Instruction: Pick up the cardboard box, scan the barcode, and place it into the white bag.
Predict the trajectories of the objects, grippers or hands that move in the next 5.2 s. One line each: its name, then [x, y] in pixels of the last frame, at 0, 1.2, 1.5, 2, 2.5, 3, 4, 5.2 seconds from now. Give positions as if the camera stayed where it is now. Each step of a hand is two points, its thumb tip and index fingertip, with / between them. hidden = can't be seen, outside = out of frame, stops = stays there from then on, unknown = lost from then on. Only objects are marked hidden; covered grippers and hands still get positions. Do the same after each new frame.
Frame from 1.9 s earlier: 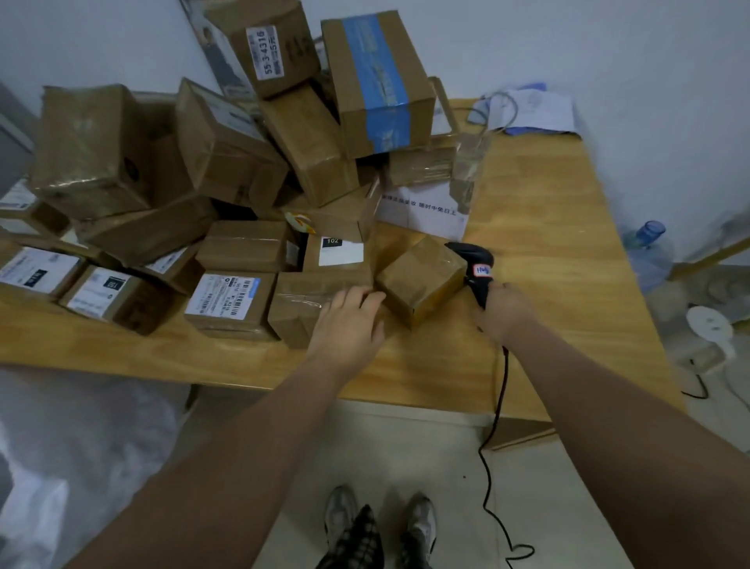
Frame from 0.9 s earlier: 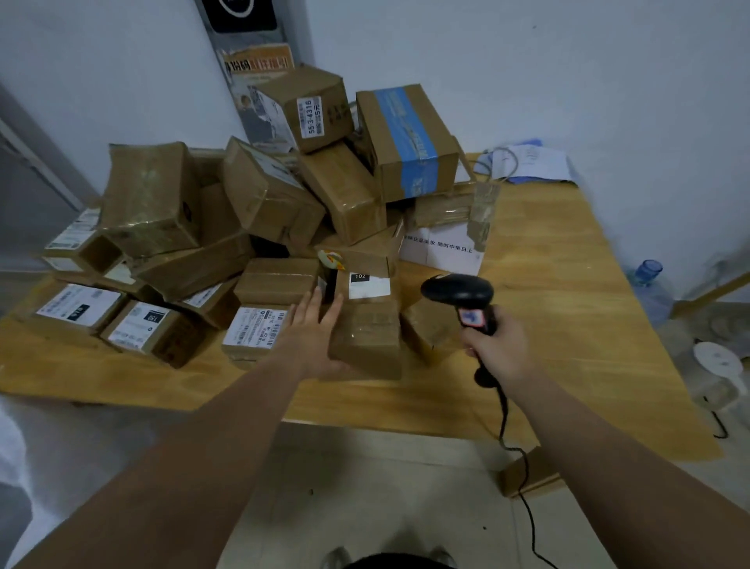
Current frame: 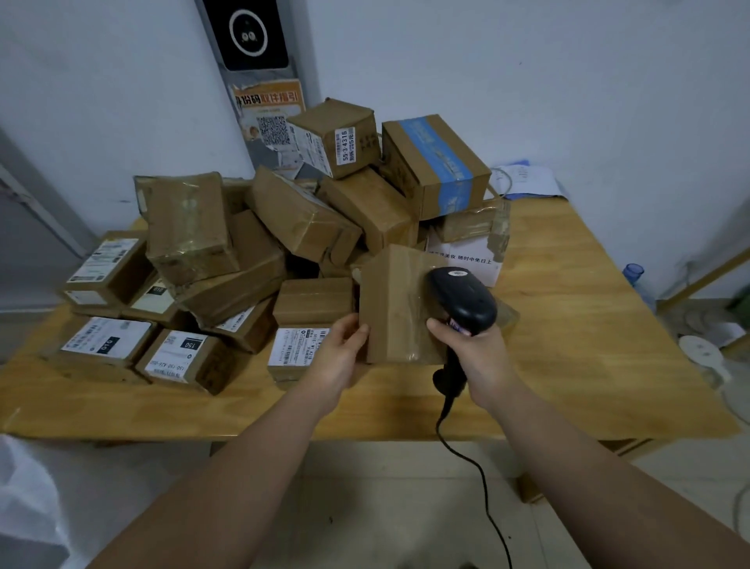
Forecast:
black handheld barcode scanner: [459, 319] [423, 317] [409, 315] [366, 343] [361, 348] [373, 346] [33, 482] [157, 450]
cardboard box with red-marked label: [398, 305] [337, 328] [336, 297] [302, 307] [294, 311] [304, 314] outside hidden
left hand: [368, 322]/[365, 316] [299, 334]/[308, 335] [323, 337]/[316, 314] [305, 342]/[268, 321] [300, 347]/[267, 321] [305, 348]/[263, 327] outside [36, 486]/[37, 469]
right hand: [427, 321]/[438, 301] [386, 316]/[397, 302] [370, 319]/[376, 304] [335, 342]/[349, 372] [336, 356]/[345, 378] [346, 353]/[356, 378] outside/[17, 499] [142, 480]/[147, 469]

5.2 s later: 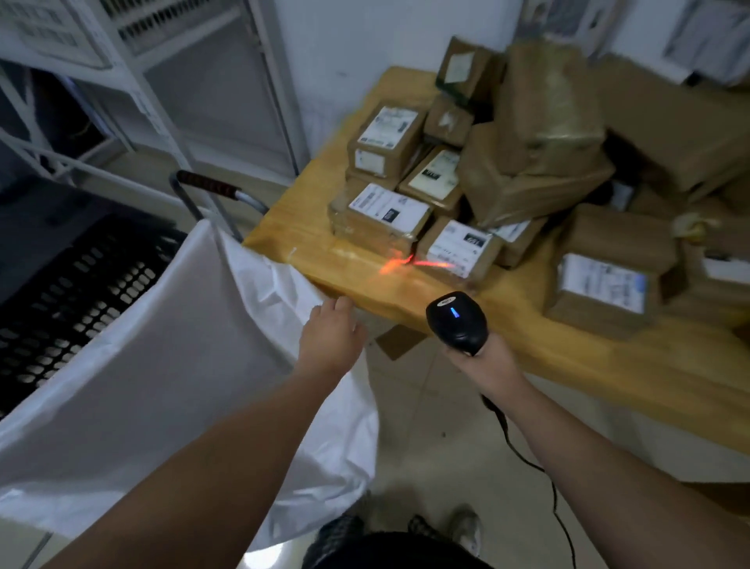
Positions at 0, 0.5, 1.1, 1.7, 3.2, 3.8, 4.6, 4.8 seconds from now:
black handheld barcode scanner: [461, 331] [639, 336] [705, 331] [709, 344] outside outside outside outside
small cardboard box with blue-marked label: [601, 293] [601, 293] [611, 292] [617, 309] [693, 233] [697, 243] [702, 278] [657, 277]
left hand: [358, 320]/[349, 306] [518, 315]/[501, 292] [603, 304]/[596, 251] [622, 330]/[586, 269] [734, 253]/[659, 231] [730, 264]/[672, 244] [726, 289]/[670, 282] [674, 288]/[629, 286]
right hand: [444, 351]/[447, 344] [616, 352]/[615, 346] [667, 313]/[670, 323] [671, 323]/[672, 338] outside outside outside outside

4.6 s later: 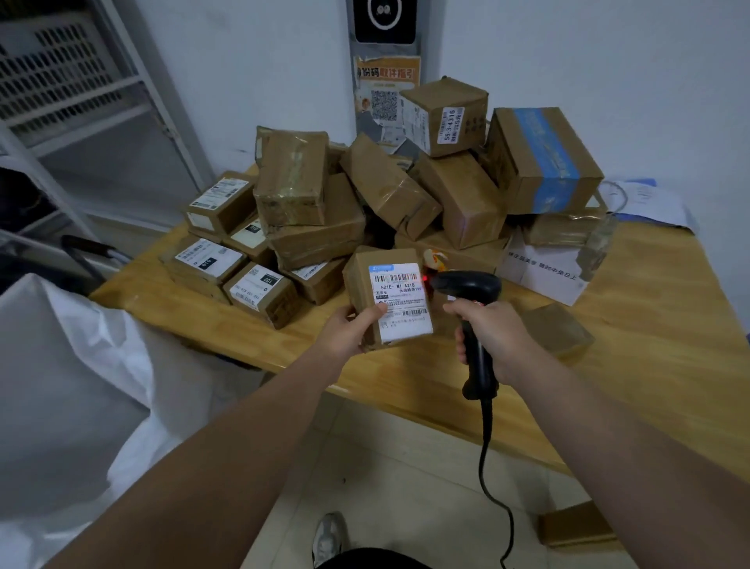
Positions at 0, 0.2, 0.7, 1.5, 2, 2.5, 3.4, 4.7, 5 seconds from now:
black handheld barcode scanner: [472, 312] [440, 328] [235, 343] [187, 389] [192, 376] [284, 336] [564, 336] [644, 332] [630, 313]
small cardboard box with blue-marked label: [389, 298] [352, 299] [130, 342] [54, 418] hidden hidden hidden hidden hidden
small cardboard box with yellow tape: [555, 332] [555, 332] [555, 332] [555, 332] [555, 332] [555, 332] [555, 332] [576, 297] [567, 286]
left hand: [383, 304]/[373, 303] [344, 305]/[338, 307] [107, 351]/[112, 350] [66, 417]/[22, 414] [79, 382]/[76, 374] [172, 319]/[178, 311] [453, 310]/[448, 299] [563, 312]/[560, 311] [573, 294]/[557, 296]
right hand: [442, 307]/[447, 320] [410, 325]/[415, 334] [207, 347]/[217, 356] [173, 397]/[176, 404] [178, 382]/[180, 390] [265, 341]/[270, 350] [542, 338]/[542, 346] [618, 320]/[602, 317] [587, 313]/[594, 302]

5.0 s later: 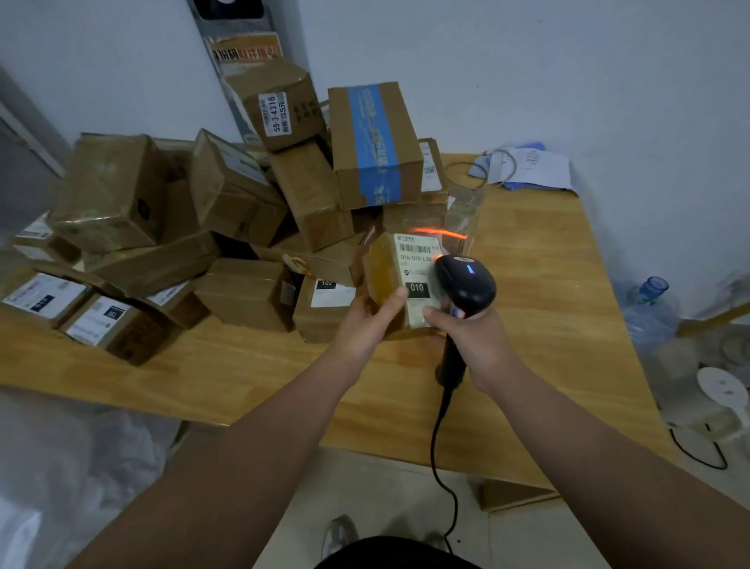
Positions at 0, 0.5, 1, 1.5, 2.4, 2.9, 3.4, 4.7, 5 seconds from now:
black handheld barcode scanner: [462, 305] [453, 294] [451, 296] [451, 298] [244, 333] [80, 389] [59, 402] [27, 404] [150, 363]
small cardboard box with yellow tape: [404, 283] [385, 287] [387, 289] [383, 290] [162, 338] outside outside hidden hidden
left hand: [404, 292]/[397, 295] [386, 303]/[368, 295] [387, 304]/[371, 299] [387, 308]/[370, 303] [147, 355]/[159, 353] outside outside outside [34, 350]/[51, 342]
right hand: [421, 312]/[429, 298] [420, 287]/[434, 316] [421, 294]/[431, 315] [421, 297]/[431, 316] [217, 325]/[224, 341] [59, 387]/[61, 408] [33, 413]/[53, 418] [11, 406]/[15, 421] [129, 365]/[137, 379]

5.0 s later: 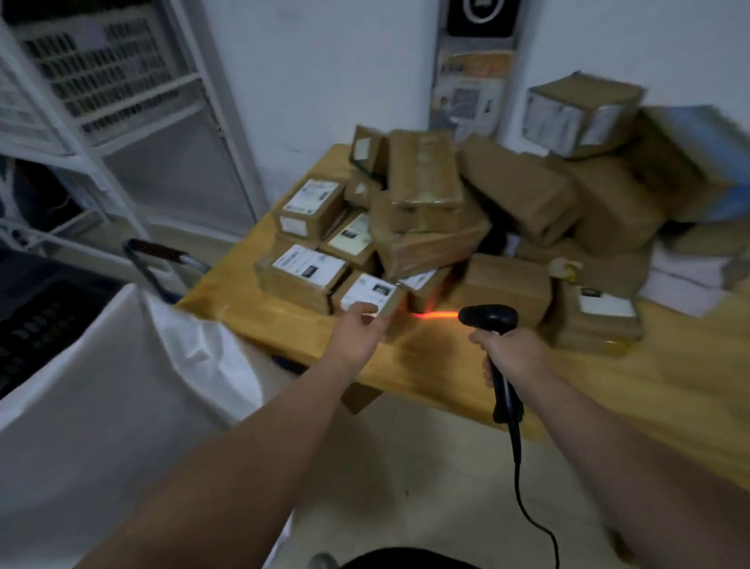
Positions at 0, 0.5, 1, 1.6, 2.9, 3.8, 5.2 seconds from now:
black handheld barcode scanner: [497, 340] [689, 351] outside outside outside outside outside
large cardboard box with blue tape: [694, 161] [694, 161] [694, 161] [708, 162] outside outside [718, 97]
left hand: [385, 311]/[378, 306] [550, 306]/[533, 299] [664, 208]/[638, 183] outside/[698, 135] outside outside/[691, 81] outside/[716, 101]
right hand: [469, 339]/[479, 353] [657, 342]/[660, 355] outside outside outside outside outside

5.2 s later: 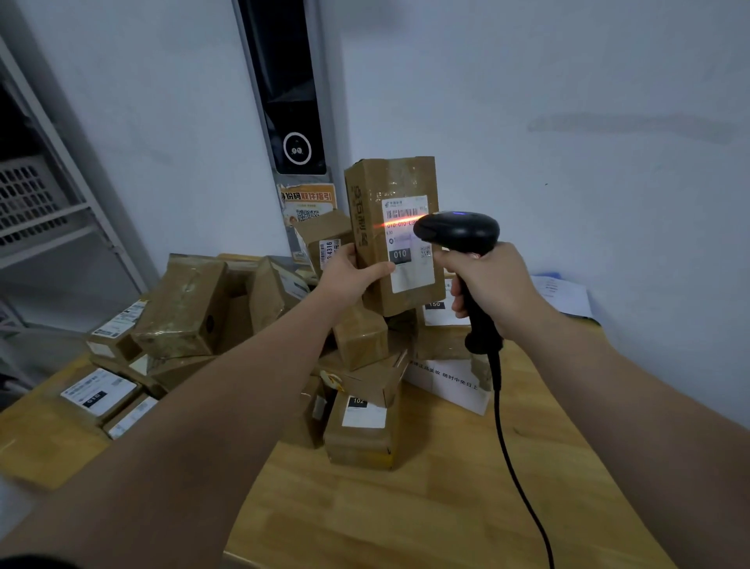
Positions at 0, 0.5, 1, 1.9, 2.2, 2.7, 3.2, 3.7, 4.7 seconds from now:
black handheld barcode scanner: [466, 258] [469, 260] [474, 270] [441, 367] [305, 417] [146, 469] [55, 483] outside outside
large cardboard box with blue tape: [395, 235] [399, 247] [399, 256] [345, 339] [208, 391] [28, 470] outside outside outside
left hand: [393, 260]/[368, 244] [396, 268]/[376, 261] [398, 277]/[375, 271] [332, 362]/[320, 352] [188, 421]/[186, 406] outside/[12, 495] outside outside outside
right hand: [439, 252]/[442, 269] [444, 263]/[446, 273] [448, 278]/[449, 285] [411, 360]/[414, 366] [269, 410]/[283, 407] [104, 472]/[126, 472] [3, 504]/[30, 493] outside outside

